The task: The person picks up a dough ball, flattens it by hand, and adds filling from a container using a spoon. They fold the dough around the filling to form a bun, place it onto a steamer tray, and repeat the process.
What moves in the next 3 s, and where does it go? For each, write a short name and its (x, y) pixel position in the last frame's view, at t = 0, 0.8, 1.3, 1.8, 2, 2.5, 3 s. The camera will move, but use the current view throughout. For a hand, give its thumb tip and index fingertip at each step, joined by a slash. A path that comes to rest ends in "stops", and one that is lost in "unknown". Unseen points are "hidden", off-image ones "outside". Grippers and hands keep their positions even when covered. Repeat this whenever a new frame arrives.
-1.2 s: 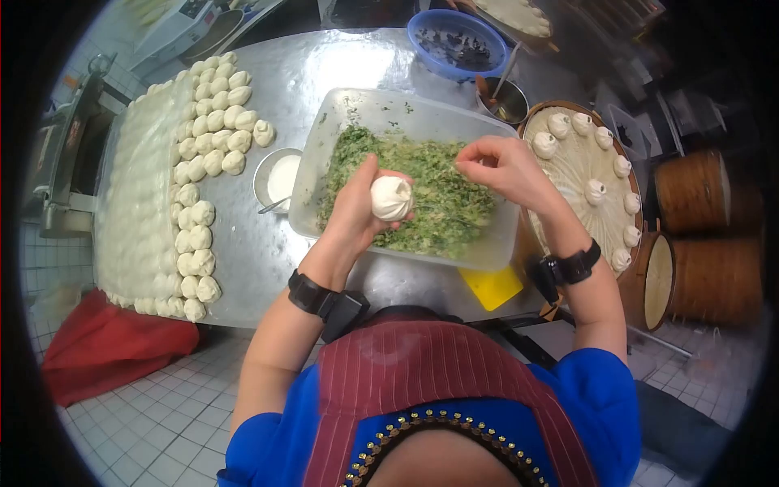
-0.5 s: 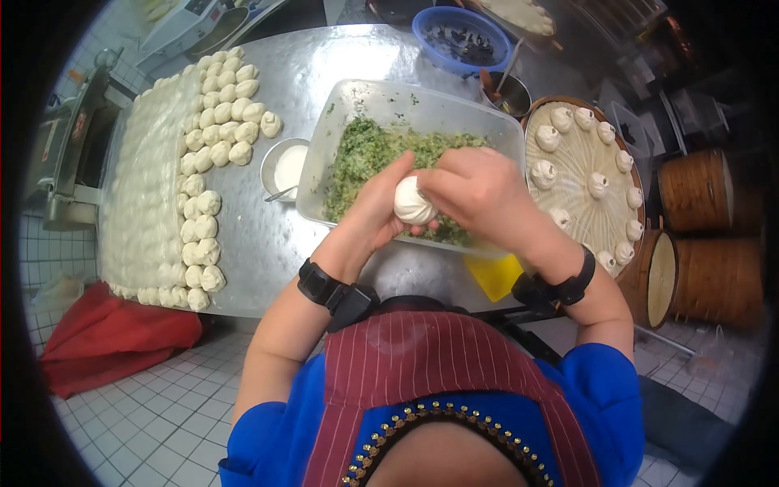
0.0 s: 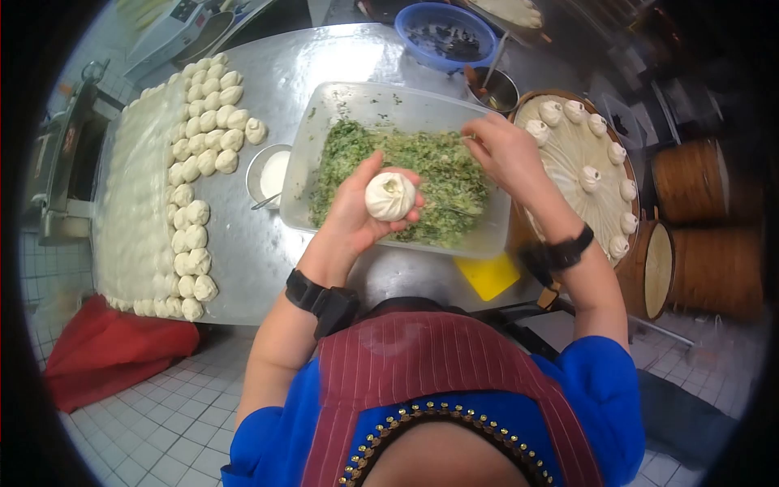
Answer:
pleated white bun: (389, 196) (386, 191) (388, 187) (411, 188) (431, 191) (600, 143) (597, 147)
left hand: (379, 154)/(414, 180) (371, 151)/(406, 175) (374, 152)/(407, 172) (389, 141)/(428, 156) (406, 132)/(446, 148) (430, 140)/(443, 151) (382, 145)/(394, 154)
right hand: (471, 143)/(469, 137) (464, 149)/(461, 149) (460, 138)/(460, 140) (426, 205)/(415, 144) (431, 222)/(425, 156) (587, 145)/(600, 131) (620, 140)/(625, 137)

